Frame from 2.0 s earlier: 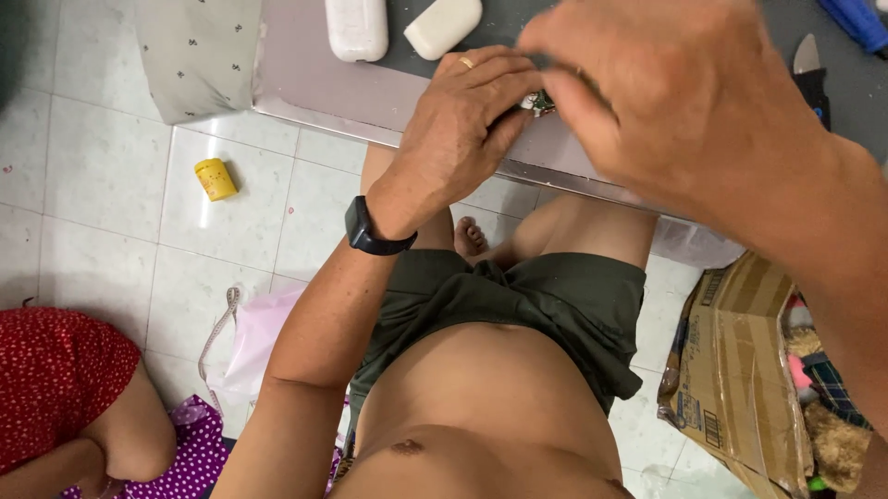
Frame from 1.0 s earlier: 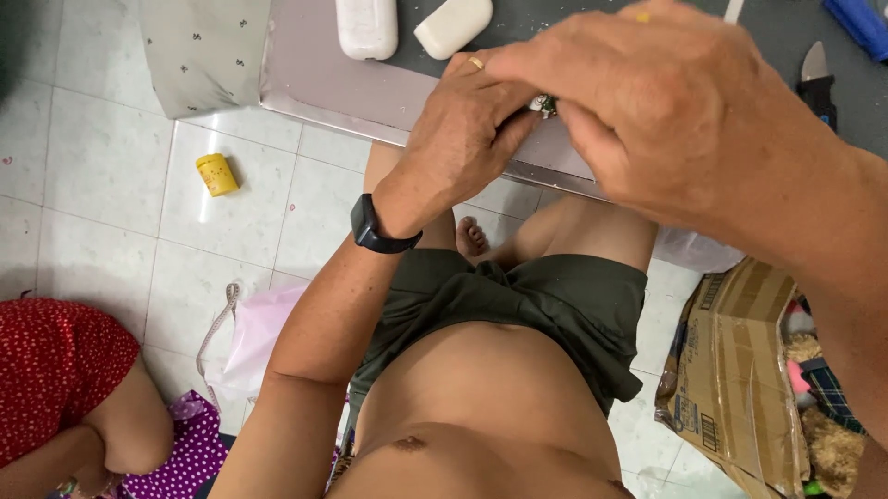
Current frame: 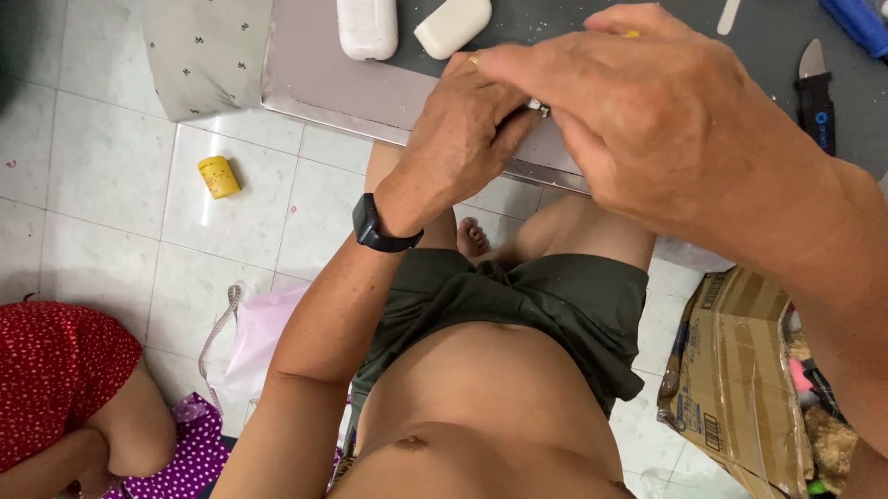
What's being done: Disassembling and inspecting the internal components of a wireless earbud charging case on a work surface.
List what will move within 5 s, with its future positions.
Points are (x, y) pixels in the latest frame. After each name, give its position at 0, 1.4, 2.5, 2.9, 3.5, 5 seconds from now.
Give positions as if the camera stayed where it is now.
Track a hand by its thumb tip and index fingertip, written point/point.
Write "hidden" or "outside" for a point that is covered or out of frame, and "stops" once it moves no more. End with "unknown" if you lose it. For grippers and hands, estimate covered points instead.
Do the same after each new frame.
black precision screwdriver: hidden (587, 76) (601, 63) (587, 73) (585, 82) (589, 82)
left hand: (531, 121)/(543, 97) (532, 122)/(548, 82) stops
right hand: (563, 94)/(488, 60) (554, 68)/(546, 33) (572, 57)/(562, 23) (576, 78)/(538, 18) (578, 75)/(534, 36) (566, 62)/(551, 23)

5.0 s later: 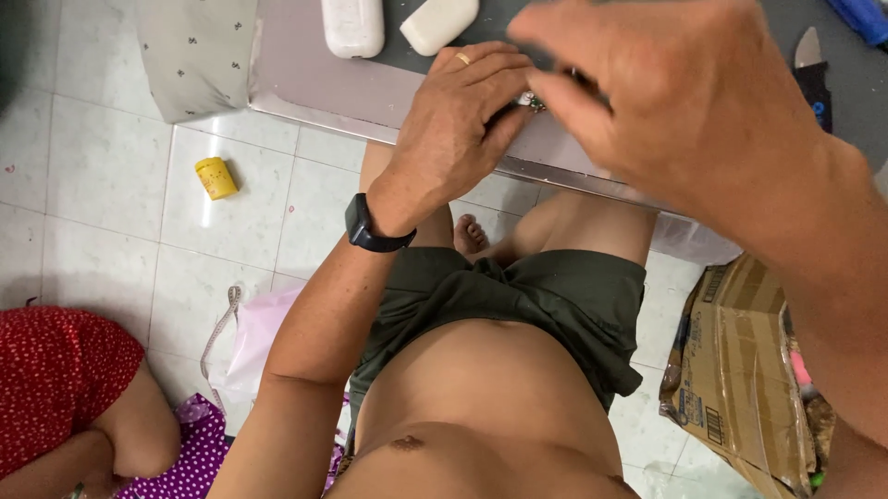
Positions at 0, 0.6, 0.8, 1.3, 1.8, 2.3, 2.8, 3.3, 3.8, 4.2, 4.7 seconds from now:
black precision screwdriver: (576, 75) (581, 70) (578, 80) (591, 56) (581, 66) (571, 75) (588, 73) (565, 94) (583, 62) stops
right hand: (553, 56)/(536, 17) (556, 72)/(530, 31) (558, 79)/(522, 41) (562, 64)/(534, 18) (554, 69)/(529, 31) (563, 79)/(515, 39) (559, 57)/(545, 27) (565, 85)/(511, 40) (547, 64)/(536, 13) (549, 59)/(533, 9) (544, 75)/(522, 38)

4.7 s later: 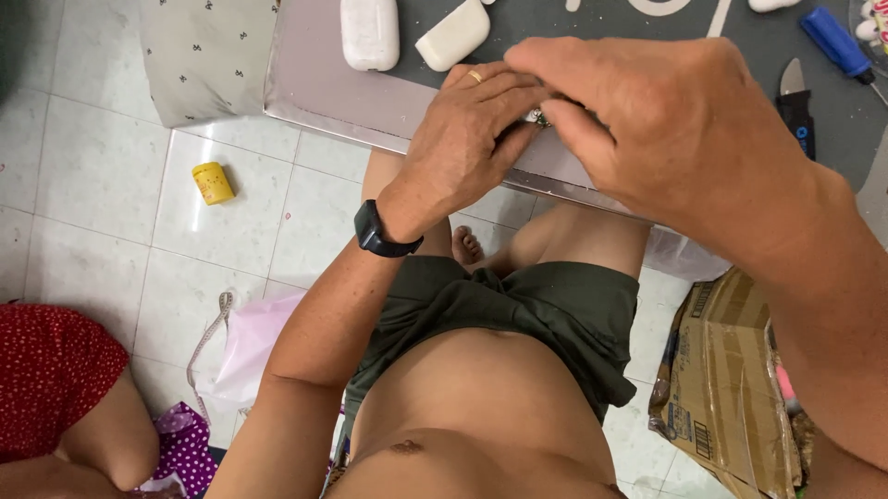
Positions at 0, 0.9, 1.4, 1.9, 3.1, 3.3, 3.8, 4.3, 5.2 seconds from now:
black precision screwdriver: (589, 73) (594, 77) (604, 75) (596, 78) (579, 84) (577, 83) (580, 84) (578, 91) (588, 70)
right hand: (551, 88)/(532, 52) (560, 70)/(556, 21) (584, 63)/(567, 7) (571, 78)/(549, 24) (557, 76)/(531, 10) (559, 80)/(526, 7) (545, 83)/(534, 15) (553, 78)/(524, 6) (560, 79)/outside

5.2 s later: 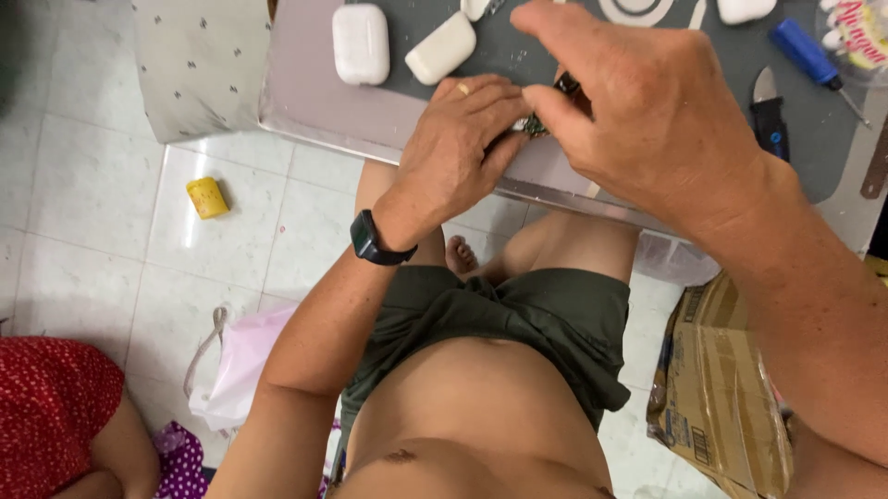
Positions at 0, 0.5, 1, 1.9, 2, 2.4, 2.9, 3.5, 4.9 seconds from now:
black precision screwdriver: (568, 86) (677, 130) (686, 108) (695, 110) stops
earbud case insert with green circuit board: (531, 126) (556, 95) (588, 98) (560, 104) (561, 104) (562, 103) (562, 106) (561, 109) (549, 102)
left hand: (520, 145)/(532, 107) (519, 114)/(527, 78) (546, 115)/(553, 80) (550, 134)/(558, 67) (545, 125)/(558, 67) (539, 114)/(559, 67) (538, 111)/(561, 66) (541, 117)/(560, 68) (524, 119)/(541, 76)
right hand: (542, 94)/(527, 19) (690, 140)/(712, 108) (677, 124)/(684, 108) (591, 105)/(583, 93) (592, 106)/(582, 95) (586, 115)/(578, 95) (580, 118)/(578, 98) (572, 123)/(573, 103) (579, 130)/(594, 90)

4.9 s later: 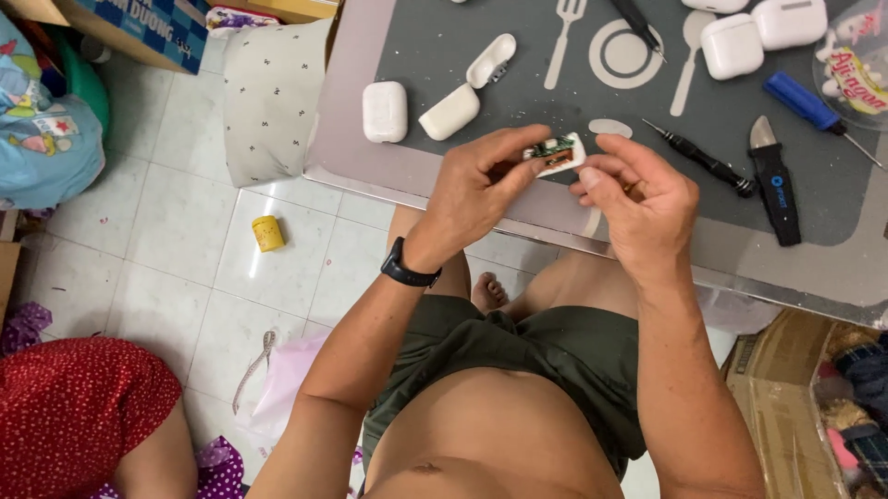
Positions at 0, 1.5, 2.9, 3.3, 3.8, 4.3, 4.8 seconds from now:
hollow white earbud case shell: (450, 112) (476, 126) (611, 201) (606, 202) (644, 179) (632, 182) (632, 180)
left hand: (535, 167)/(547, 133) (475, 149)/(488, 143) (481, 194)/(484, 169) (568, 204)/(580, 172) (506, 179)/(503, 119) (517, 174)/(526, 150) (509, 189)/(531, 170)
right hand: (589, 175)/(602, 140) (578, 186)/(591, 149) (590, 221)/(615, 184) (586, 217)/(614, 187) (628, 208)/(647, 170) (620, 211)/(636, 172) (617, 210)/(634, 173)

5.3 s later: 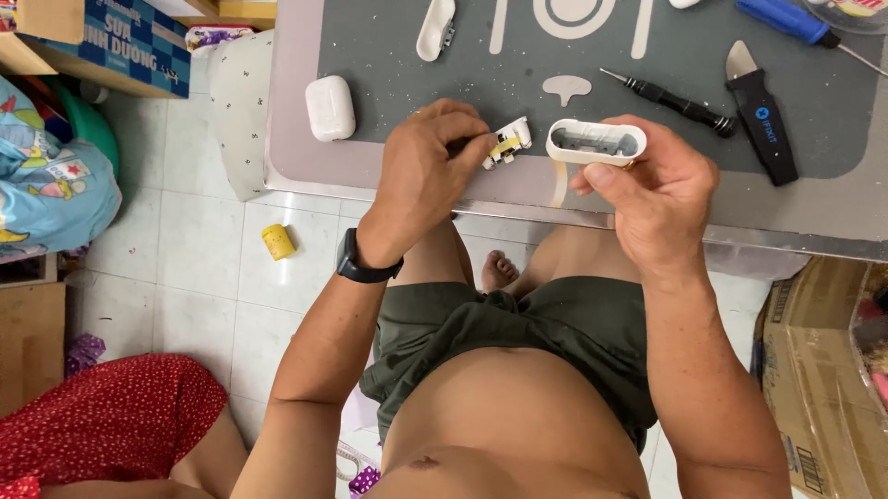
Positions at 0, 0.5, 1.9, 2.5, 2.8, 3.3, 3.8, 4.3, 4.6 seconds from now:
earbud case insert with green circuit board: (506, 141) (505, 139) (461, 105) (449, 118) (504, 125) (615, 121) (600, 144) stops
hollow white earbud case shell: (597, 143) (598, 141) (598, 137) (593, 146) (588, 147) (590, 160) (598, 167) stops
left hand: (487, 142)/(485, 137) (489, 141)/(486, 147) (437, 116)/(468, 109) (418, 137)/(436, 109) (487, 154)/(491, 127) (570, 145)/(594, 129) (565, 159)/(588, 145) (564, 163)/(588, 148) (565, 168)/(589, 147)
right hand: (593, 174)/(605, 128) (593, 176)/(605, 130) (598, 169)/(608, 126) (588, 178)/(601, 130) (586, 176)/(607, 127) (581, 183)/(598, 141) stops

